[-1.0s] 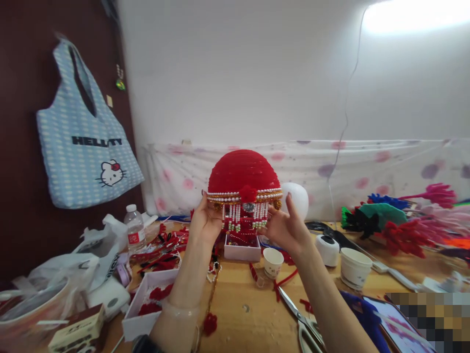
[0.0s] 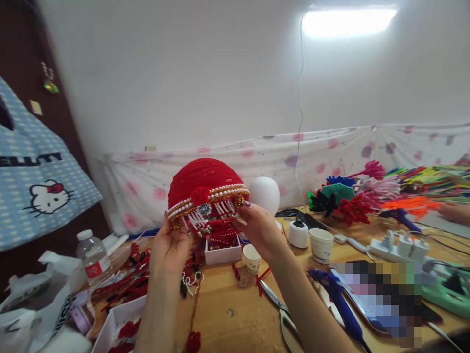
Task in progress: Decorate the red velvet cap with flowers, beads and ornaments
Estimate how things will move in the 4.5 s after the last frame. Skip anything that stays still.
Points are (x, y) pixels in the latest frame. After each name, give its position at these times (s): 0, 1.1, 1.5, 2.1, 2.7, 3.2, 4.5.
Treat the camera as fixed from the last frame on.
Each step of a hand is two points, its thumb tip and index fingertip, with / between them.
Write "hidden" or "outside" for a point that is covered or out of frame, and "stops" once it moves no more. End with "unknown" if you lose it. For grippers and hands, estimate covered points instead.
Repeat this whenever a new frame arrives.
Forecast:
red velvet cap with pearl trim: (206, 188) (207, 194) (207, 195) (207, 197) (205, 203) (200, 205) (199, 239)
small gold ornament: (239, 200) (241, 208) (239, 211) (241, 212) (233, 230) (224, 230) (229, 251)
left hand: (171, 215)/(179, 199) (170, 222)/(179, 204) (171, 224)/(178, 206) (172, 225)/(176, 208) (174, 224)/(178, 204) (171, 225)/(175, 206) (169, 264)/(174, 245)
right hand: (244, 203)/(240, 204) (244, 206)/(244, 211) (244, 211)/(243, 214) (245, 210)/(245, 213) (258, 208)/(249, 227) (251, 222)/(258, 194) (267, 243)/(267, 263)

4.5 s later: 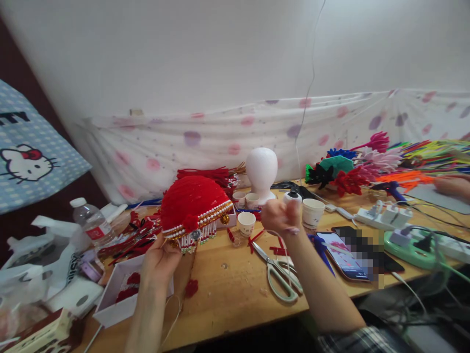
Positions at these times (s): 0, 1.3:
right hand: (262, 209)/(260, 227) (229, 194)/(232, 198)

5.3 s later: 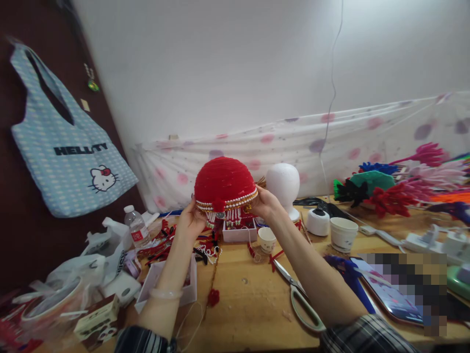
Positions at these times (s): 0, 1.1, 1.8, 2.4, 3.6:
left hand: (196, 198)/(200, 187) (194, 203)/(197, 190) (192, 203)/(194, 188) (194, 204)/(196, 191) (197, 208)/(201, 197)
right hand: (250, 175)/(241, 182) (246, 203)/(246, 209) (247, 210)/(242, 210) (246, 211)/(242, 212) (242, 213)/(244, 216)

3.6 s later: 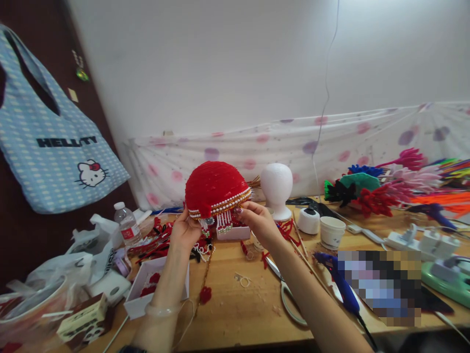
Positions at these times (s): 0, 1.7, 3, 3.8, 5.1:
red velvet cap with pearl trim: (217, 189) (215, 195) hidden (235, 262) (235, 262)
small gold ornament: (238, 212) (237, 220) (265, 259) (242, 275) (245, 294)
right hand: (236, 210)/(238, 213) (238, 219)/(237, 218) (268, 260)/(264, 262) (242, 286)/(242, 280) (249, 294)/(251, 295)

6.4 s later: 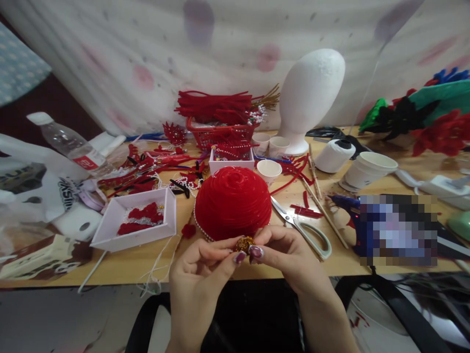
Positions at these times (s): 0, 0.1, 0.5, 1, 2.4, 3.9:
small gold ornament: (245, 245) (245, 244) (247, 240) (264, 252) (296, 264) (281, 244)
left hand: (238, 250)/(230, 260) (237, 248)/(229, 262) (234, 250)/(230, 260) (258, 258)/(249, 268) (292, 266)/(296, 276) (273, 244)/(280, 232)
right hand: (250, 250)/(254, 250) (249, 250)/(252, 246) (251, 246)/(248, 223) (267, 229)/(260, 241) (294, 238)/(284, 232) (291, 244)/(287, 240)

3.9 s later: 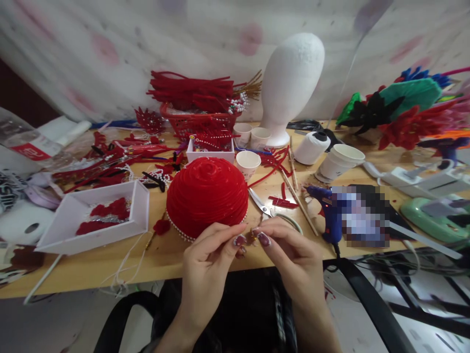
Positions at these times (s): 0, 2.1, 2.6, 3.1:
small gold ornament: (250, 236) (249, 241) (260, 228) (253, 243)
right hand: (261, 236)/(256, 232) (253, 240)/(254, 241) (269, 232)/(265, 225) (266, 246)/(261, 240)

